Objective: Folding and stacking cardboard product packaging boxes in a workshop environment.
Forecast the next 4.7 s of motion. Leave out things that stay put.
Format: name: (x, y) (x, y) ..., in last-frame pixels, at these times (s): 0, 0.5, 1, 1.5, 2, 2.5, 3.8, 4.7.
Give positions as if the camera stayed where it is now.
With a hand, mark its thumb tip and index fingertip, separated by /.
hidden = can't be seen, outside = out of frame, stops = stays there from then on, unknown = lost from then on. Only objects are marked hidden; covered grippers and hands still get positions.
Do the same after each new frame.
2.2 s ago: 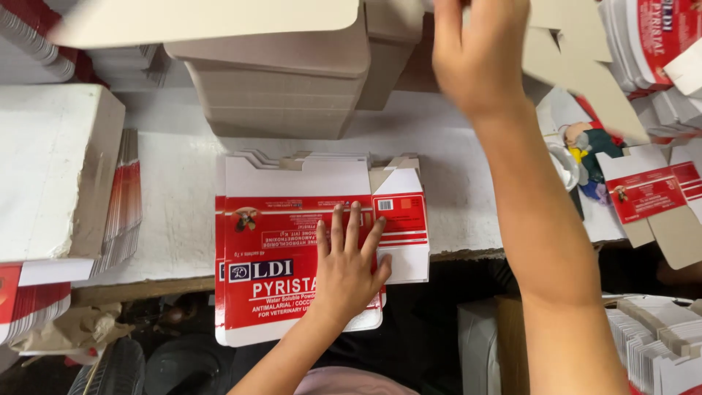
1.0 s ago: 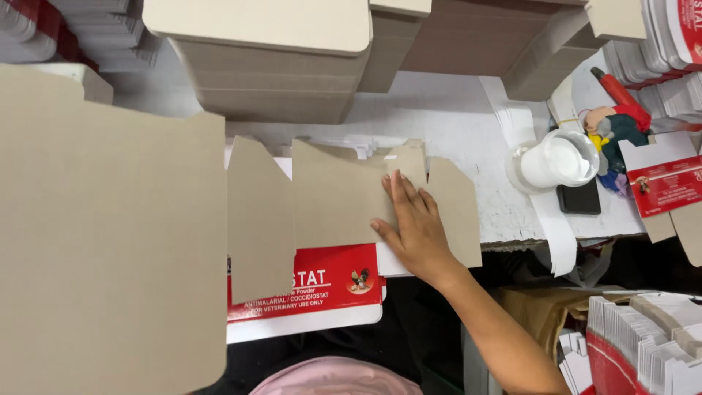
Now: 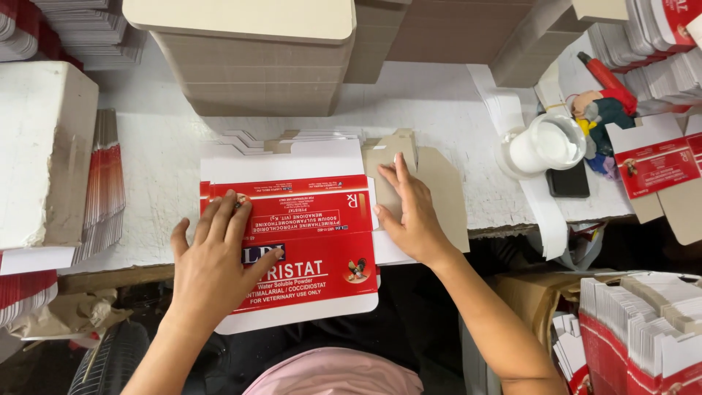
left hand: (278, 252)/(244, 200) (315, 322)/(312, 245) (317, 324)/(307, 246) (317, 323)/(308, 245) (319, 320)/(305, 245) (320, 321)/(303, 248) (264, 256)/(242, 209) (343, 243)/(326, 200)
right hand: (376, 208)/(402, 153) (412, 196)/(439, 140) (522, 169)/(554, 141) (520, 163)/(539, 143) (512, 184)/(496, 168) (387, 194)/(376, 187) (397, 206)/(406, 161) (383, 213)/(401, 168)

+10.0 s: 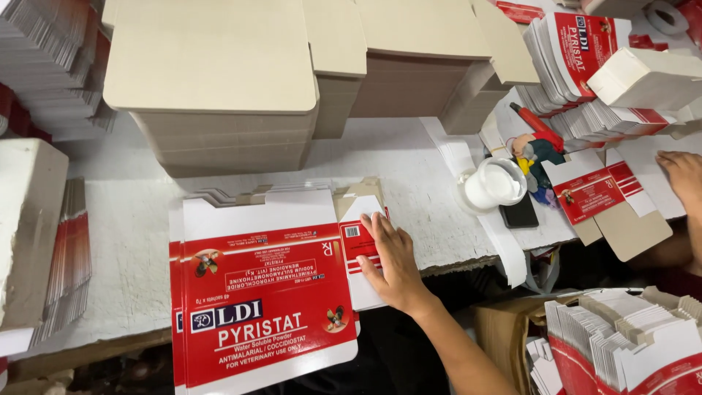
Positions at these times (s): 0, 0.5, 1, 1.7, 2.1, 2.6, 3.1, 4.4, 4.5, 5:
red and white Pyristat carton blank: (281, 281) (284, 283) (286, 284) (279, 284) (284, 281) (289, 284) (302, 349) hidden hidden hidden
red and white Pyristat carton blank: (302, 38) (302, 38) (302, 38) (302, 38) (302, 38) (316, 30) (212, 249) (304, 277) stops
right hand: (360, 260)/(378, 212) (362, 260)/(379, 213) (362, 261)/(379, 214) (363, 255)/(381, 202) (366, 95)/(361, 28) (366, 56)/(349, 0) (304, 297)/(284, 276) (380, 314)/(384, 237) (381, 312)/(383, 236) (379, 313)/(387, 231)

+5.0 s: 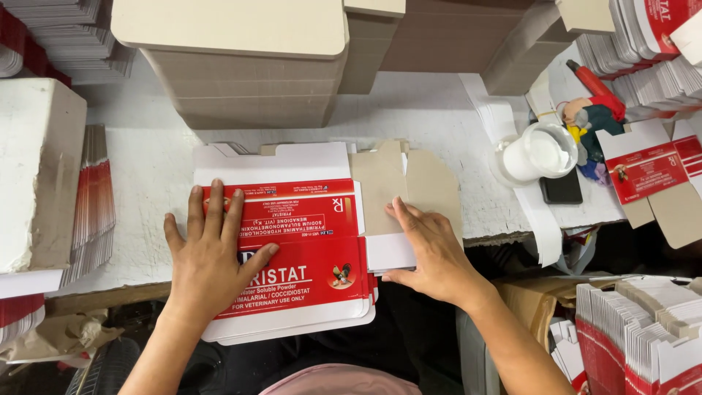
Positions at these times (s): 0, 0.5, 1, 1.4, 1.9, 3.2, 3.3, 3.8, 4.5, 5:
left hand: (273, 247)/(235, 193) (294, 288)/(255, 218) (297, 332)/(301, 256) (307, 338)/(297, 264) (307, 333)/(289, 265) (304, 324)/(291, 255) (303, 325)/(289, 257) (307, 326)/(290, 259) stops
right hand: (385, 279)/(399, 196) (360, 234)/(365, 186) (395, 227)/(415, 160) (681, 249)/(630, 130) (614, 196)/(652, 139) (516, 179)/(536, 159) (536, 177)/(541, 162) (383, 207)/(372, 192) (380, 223)/(366, 217) (482, 207)/(490, 177)

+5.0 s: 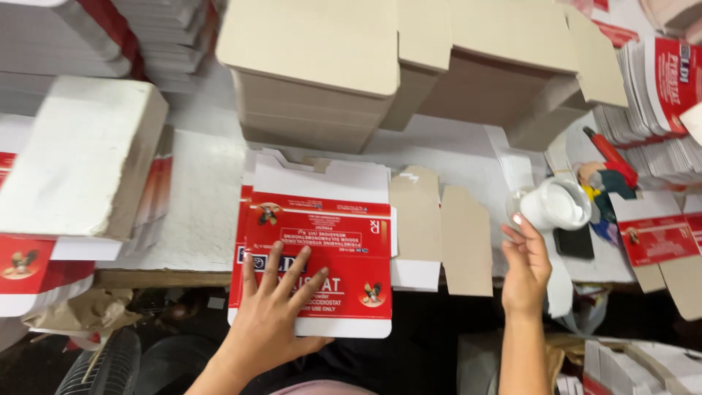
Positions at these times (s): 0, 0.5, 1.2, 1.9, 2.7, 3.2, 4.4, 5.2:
left hand: (329, 338)/(322, 269) (321, 296)/(304, 244) (304, 263)/(285, 213) (302, 264)/(283, 215) (276, 218)/(277, 188) (221, 163)/(260, 158) (304, 255)/(286, 196) (307, 253)/(287, 200)
right hand: (505, 246)/(515, 219) (499, 239)/(515, 212) (502, 236)/(521, 215) (499, 239)/(522, 214) (501, 240)/(524, 214) (503, 239)/(525, 214) (499, 239)/(520, 209) (411, 227)/(426, 191)

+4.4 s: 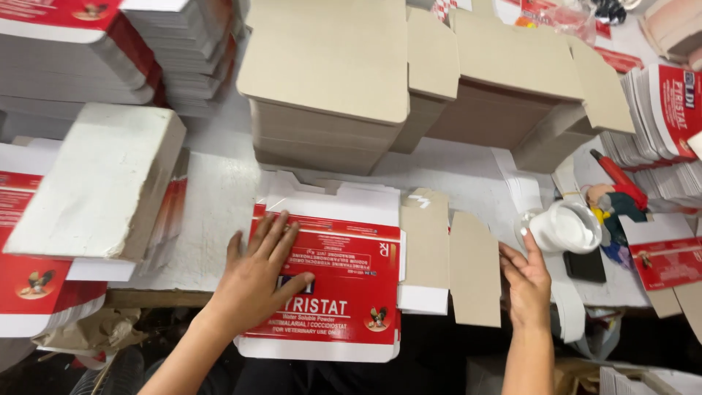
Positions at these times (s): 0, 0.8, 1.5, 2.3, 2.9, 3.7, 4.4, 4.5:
red and white Pyristat carton blank: (353, 268) (340, 259) (341, 259) (345, 262) (343, 264) (343, 267) (312, 319) (312, 319)
red and white Pyristat carton blank: (408, 57) (408, 57) (408, 57) (408, 57) (408, 66) (341, 154) (272, 245) (270, 244)
left hand: (311, 274)/(293, 216) (313, 273)/(295, 220) (316, 272)/(300, 216) (407, 280)/(405, 238) (405, 278)/(402, 238) (403, 281)/(400, 240) (401, 286)/(385, 266) (400, 287)/(381, 260)
right hand: (505, 259)/(526, 229) (416, 247)/(431, 211) (411, 246)/(426, 212) (437, 110)/(450, 55) (449, 58)/(455, 48) unknown

